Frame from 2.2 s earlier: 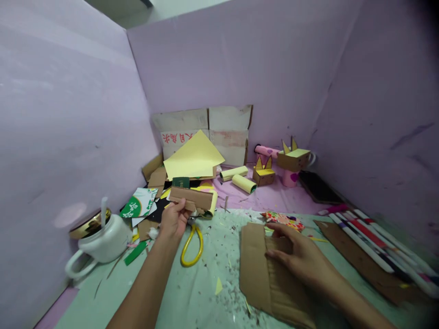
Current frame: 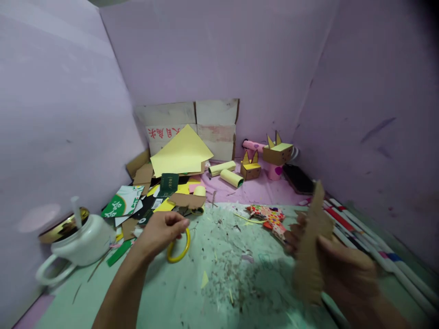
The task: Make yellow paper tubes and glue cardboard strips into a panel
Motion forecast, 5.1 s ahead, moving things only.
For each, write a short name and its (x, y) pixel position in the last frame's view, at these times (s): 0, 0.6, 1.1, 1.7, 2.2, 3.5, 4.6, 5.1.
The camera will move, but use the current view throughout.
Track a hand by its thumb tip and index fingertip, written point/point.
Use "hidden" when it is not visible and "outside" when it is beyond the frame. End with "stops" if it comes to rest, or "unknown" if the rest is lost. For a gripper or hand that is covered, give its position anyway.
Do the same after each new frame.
large brown cardboard piece: (313, 247) (283, 247) (274, 236) (283, 210) (290, 212) (291, 213) (288, 216) (280, 220)
scissors with red and yellow handles: (178, 234) (167, 243) (134, 227) (210, 205) (231, 236) stops
left hand: (191, 227)/(189, 232) (165, 251)/(164, 245) (122, 246)/(120, 238) (220, 214)/(209, 198) (228, 249)/(232, 219) (228, 256)/(235, 219) (234, 255)/(241, 226) (227, 251)/(236, 225)
right hand: (308, 235)/(291, 221) (288, 231)/(273, 227) (282, 228)/(272, 218) (290, 200)/(284, 189) (297, 203)/(295, 187) (298, 205)/(297, 190) (293, 208)/(287, 192) (283, 218)/(280, 196)

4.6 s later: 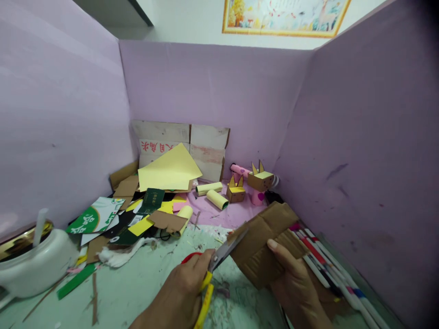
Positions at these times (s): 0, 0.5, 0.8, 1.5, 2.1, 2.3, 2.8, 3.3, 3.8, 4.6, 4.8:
large brown cardboard piece: (266, 245) (258, 249) (259, 249) (253, 253) (247, 258) (246, 260) (247, 261) (246, 262) (246, 264) (247, 260) (257, 255)
scissors with red and yellow handles: (209, 270) (208, 268) (206, 270) (206, 271) (207, 269) (208, 272) (208, 273) (210, 270) (210, 273) (194, 256) (187, 279)
thin cardboard offcut: hidden hidden hidden hidden hidden hidden hidden hidden hidden (203, 233) (189, 265)
left hand: (210, 287)/(222, 253) (205, 282)/(217, 251) (206, 285)/(216, 252) (202, 283)/(214, 254) (196, 283)/(210, 240) (206, 285)/(216, 249) (210, 276)/(214, 246) (215, 272)/(209, 236) (222, 279)/(211, 242) (206, 270)/(203, 248) (177, 276)/(175, 274)
right hand: (270, 238)/(267, 220) (261, 247)/(261, 224) (263, 244)/(261, 223) (257, 246)/(251, 230) (246, 252)/(241, 242) (247, 254)/(241, 246) (246, 254)/(240, 246) (242, 259)/(237, 257) (241, 260)/(236, 257) (250, 247)/(244, 237) (256, 240)/(255, 233)

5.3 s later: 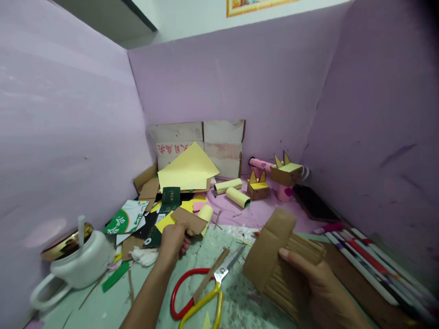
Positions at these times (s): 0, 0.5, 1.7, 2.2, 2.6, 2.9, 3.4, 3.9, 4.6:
large brown cardboard piece: (281, 263) (279, 265) hidden (220, 209) (212, 236) (207, 237) (206, 197) (220, 167) (272, 263)
jagged-edged cardboard strip: (189, 220) (185, 217) (157, 241) (156, 245) (156, 242) (153, 238) (142, 234) (112, 231) (230, 239)
curved yellow paper scrap: (166, 223) (193, 199) (202, 219) (184, 215) (185, 225) (193, 239) (195, 195) (213, 186) (233, 182)
left hand: (186, 218)/(189, 231) (183, 223)/(183, 223) (156, 233)/(163, 223) (155, 233)/(162, 232) (158, 235)/(163, 237) (154, 233)/(157, 237) (146, 232)/(146, 227) (115, 231)/(124, 218) (232, 233)/(223, 226)
right hand: (280, 246)/(275, 229) (279, 252)/(271, 242) unknown

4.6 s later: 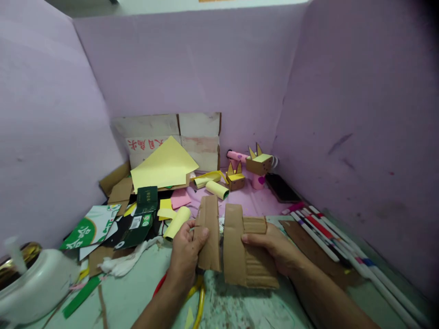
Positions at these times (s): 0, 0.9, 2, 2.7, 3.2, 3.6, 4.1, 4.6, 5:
large brown cardboard piece: (247, 249) (245, 252) (248, 256) (246, 258) (246, 259) (245, 259) (253, 251) (266, 240) (262, 259)
jagged-edged cardboard strip: (208, 233) (207, 244) (209, 250) (208, 252) (207, 254) (208, 254) (214, 244) (226, 229) (218, 253)
scissors with red and yellow handles: (192, 289) (192, 289) (192, 289) (192, 289) (192, 289) (192, 289) (192, 289) (174, 281) (146, 267)
thin cardboard offcut: hidden hidden hidden hidden hidden hidden hidden (186, 245) (164, 247)
left hand: (210, 227)/(202, 221) (205, 236)/(199, 232) (215, 244)/(212, 236) (217, 247)/(213, 240) (215, 247)/(212, 241) (215, 248)/(210, 240) (189, 230)/(205, 225) (188, 289)/(194, 257) (162, 257)/(163, 245)
right hand: (243, 238)/(236, 223) (239, 241)/(232, 225) (241, 247)/(234, 231) (241, 250)/(234, 232) (240, 251)/(234, 235) (239, 252)/(232, 233) (249, 241)/(241, 226) (264, 233)/(251, 213) (256, 251)/(241, 231)

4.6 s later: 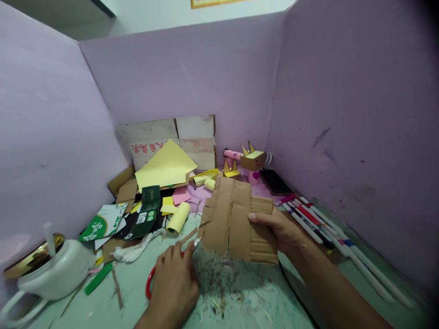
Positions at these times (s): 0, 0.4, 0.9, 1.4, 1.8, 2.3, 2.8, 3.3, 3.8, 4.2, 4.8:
large brown cardboard piece: (250, 224) (247, 240) (241, 276) (232, 273) stops
jagged-edged cardboard strip: (217, 217) (211, 236) (205, 279) (203, 277) (204, 277) stops
scissors with red and yellow handles: (177, 265) (152, 255) stops
thin cardboard offcut: (187, 238) (168, 239) (162, 241) (156, 243) stops
left hand: (188, 270)/(194, 246) (165, 244)/(166, 235) (155, 234)/(158, 234) (169, 246)/(174, 242) (203, 285)/(210, 251) (214, 298)/(216, 262) outside/(211, 260) (204, 324)/(211, 266) (206, 320)/(212, 265) (211, 319)/(213, 266) (207, 319)/(213, 265)
right hand: (248, 218)/(240, 203) (241, 233)/(231, 219) (237, 262)/(228, 244) (244, 267)/(235, 238) (257, 304)/(223, 280) (241, 303)/(219, 275) (247, 324)/(222, 278) (246, 316)/(220, 277) stops

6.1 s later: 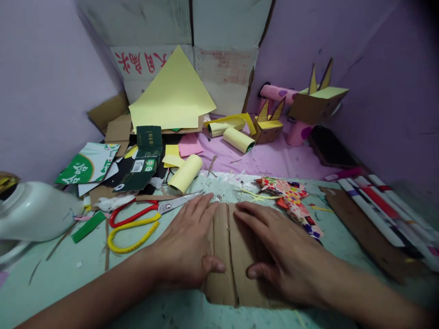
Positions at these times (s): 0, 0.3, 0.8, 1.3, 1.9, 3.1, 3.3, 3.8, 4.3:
large brown cardboard piece: (255, 256) (256, 256) (259, 258) (268, 287) (268, 290) (268, 295) (269, 294) (269, 295) (274, 294)
jagged-edged cardboard strip: (219, 254) (219, 255) (217, 256) (209, 277) (209, 283) stops
left hand: (220, 264)/(218, 205) (225, 267)/(222, 205) (223, 226)/(225, 204) (232, 223)/(221, 200) (233, 231)/(221, 237) (233, 231)/(223, 237) (233, 231)/(223, 237) (234, 230)/(222, 237) (234, 229)/(225, 229)
right hand: (248, 266)/(238, 213) (253, 266)/(241, 216) (254, 231)/(251, 201) (249, 234)/(251, 228) (243, 237)/(255, 238) (243, 239)/(257, 237) (243, 238)/(258, 237) (243, 238)/(256, 236) (265, 234)/(256, 222)

